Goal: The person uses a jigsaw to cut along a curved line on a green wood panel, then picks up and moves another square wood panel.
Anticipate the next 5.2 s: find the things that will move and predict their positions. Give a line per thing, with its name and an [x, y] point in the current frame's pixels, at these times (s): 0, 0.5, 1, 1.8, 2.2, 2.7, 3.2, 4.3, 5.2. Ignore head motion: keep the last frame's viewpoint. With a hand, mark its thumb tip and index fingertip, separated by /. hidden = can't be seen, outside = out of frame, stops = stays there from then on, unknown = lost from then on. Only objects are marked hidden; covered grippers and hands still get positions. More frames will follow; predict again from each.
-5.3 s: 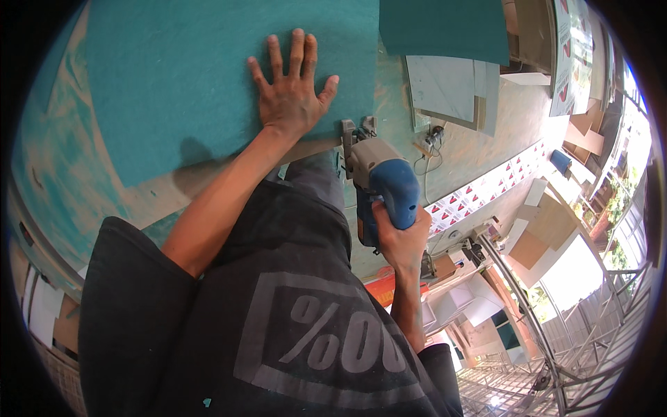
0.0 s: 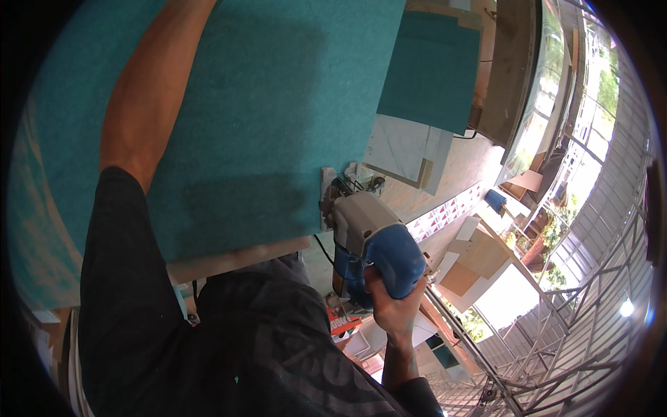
blue and grey jigsaw: [370, 238] [372, 231] [374, 222] [376, 210] [376, 204] [376, 199] [377, 192] [377, 179] [378, 167]
large green wood panel: hidden [235, 110] [234, 105] [234, 94] [232, 92] [231, 89] [229, 87] [226, 81] [224, 70]
right hand: [368, 273]/[375, 265] [373, 266]/[373, 259] [374, 258]/[375, 256] [378, 247]/[378, 243] [377, 244]/[379, 240] [375, 238]/[379, 233] [378, 231]/[379, 230] [379, 222]/[381, 220] [383, 211]/[385, 201]

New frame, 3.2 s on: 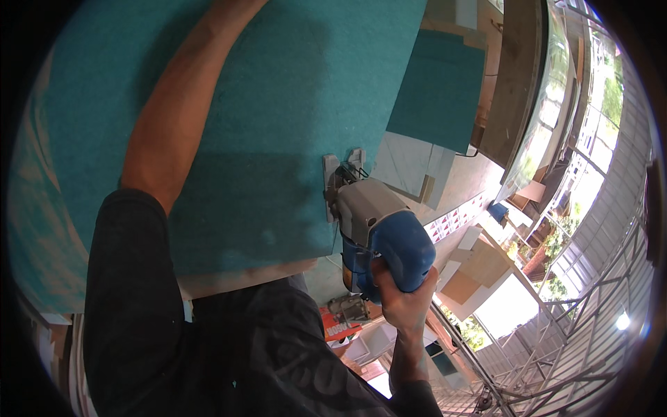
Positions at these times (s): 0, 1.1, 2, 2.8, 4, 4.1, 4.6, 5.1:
blue and grey jigsaw: [378, 228] [379, 218] [380, 209] [382, 203] [388, 180] [386, 177] [390, 166] [383, 159]
large green wood panel: [245, 123] [242, 118] [240, 109] [238, 108] [238, 103] [236, 103] [237, 99] [242, 95]
right hand: [378, 263]/[379, 261] [379, 256]/[381, 253] [383, 248]/[385, 240] [378, 244]/[401, 229] [389, 223]/[403, 207] [390, 221]/[393, 209] [398, 211]/[405, 197] [389, 201]/[388, 201]

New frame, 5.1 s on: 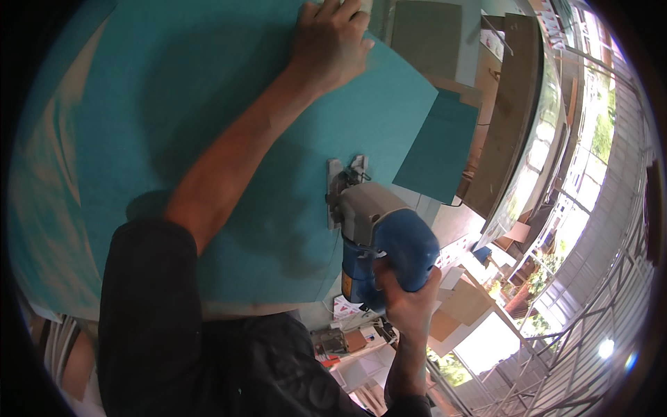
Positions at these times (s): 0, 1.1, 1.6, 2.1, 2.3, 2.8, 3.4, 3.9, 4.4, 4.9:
blue and grey jigsaw: [379, 231] [346, 300] [337, 297] [339, 292] [342, 291] [341, 285] [348, 281] [355, 276] [361, 274] [366, 269]
large green wood panel: [269, 158] [280, 203] [267, 186] [261, 185] [266, 187] [261, 187] [269, 185] [269, 180] stops
left hand: [367, 42]/[363, 27] [344, 59]/[335, 37] outside outside [246, 3]/outside [244, 2]/outside [248, 6]/outside [257, 13]/outside [259, 16]/outside [262, 20]/outside
right hand: [381, 264]/[380, 264] [337, 327]/[341, 321] [331, 331]/[336, 323] [335, 327]/[338, 321] [338, 324]/[342, 319] [336, 323]/[340, 314] [343, 317]/[345, 311] [349, 313]/[351, 305] [356, 307]/[355, 306] [360, 302]/[361, 301]

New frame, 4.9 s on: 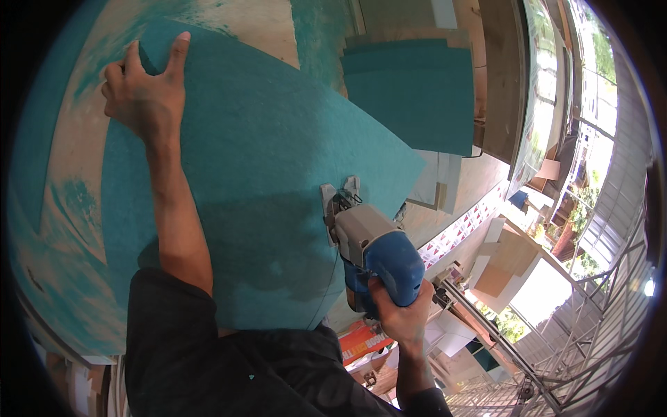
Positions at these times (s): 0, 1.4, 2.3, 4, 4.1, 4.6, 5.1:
blue and grey jigsaw: [374, 245] [380, 219] [380, 204] [383, 178] [381, 177] [382, 168] [382, 159]
large green wood panel: [255, 179] [246, 171] [238, 166] [221, 165] [219, 166] [215, 165] [214, 164]
right hand: [374, 281]/[375, 279] [379, 251]/[384, 251] [384, 238]/[387, 237] [394, 214]/[398, 212] [395, 212]/[399, 210] [397, 204]/[402, 200] [398, 194]/[401, 190]

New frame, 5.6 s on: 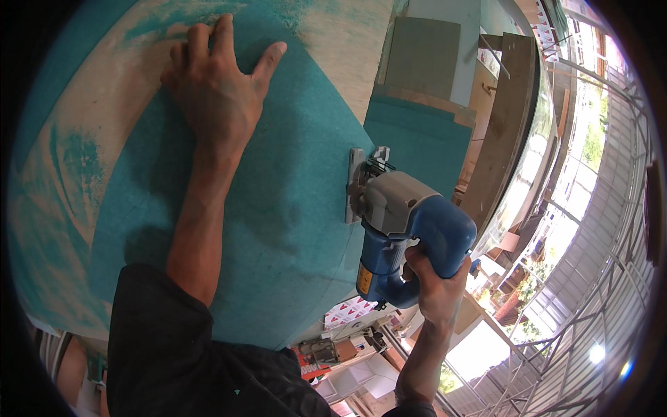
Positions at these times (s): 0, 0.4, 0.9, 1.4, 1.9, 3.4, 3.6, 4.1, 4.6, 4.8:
blue and grey jigsaw: [404, 223] [409, 220] [408, 213] [410, 208] [406, 207] [342, 358] [350, 352] [362, 348] stops
large green wood panel: [247, 186] [250, 185] [247, 184] [245, 184] [238, 204] [222, 237] [215, 225] [232, 219] [261, 207] [274, 202]
left hand: [283, 50]/[230, 19] [285, 53]/[232, 20] [284, 53]/[230, 22] [283, 51]/[231, 20] [277, 39]/[227, 14] [232, 311]/[252, 296] [187, 320]/[210, 310] [187, 272]/[138, 253] unknown
right hand: [413, 251]/[412, 252] [415, 248]/[415, 249] [416, 240]/[416, 240] [420, 235]/[419, 236] [419, 208]/[418, 213] [353, 355]/[351, 356] [362, 349]/[360, 350] [372, 344]/[371, 346] [369, 346]/[369, 345] [365, 351]/[365, 349]

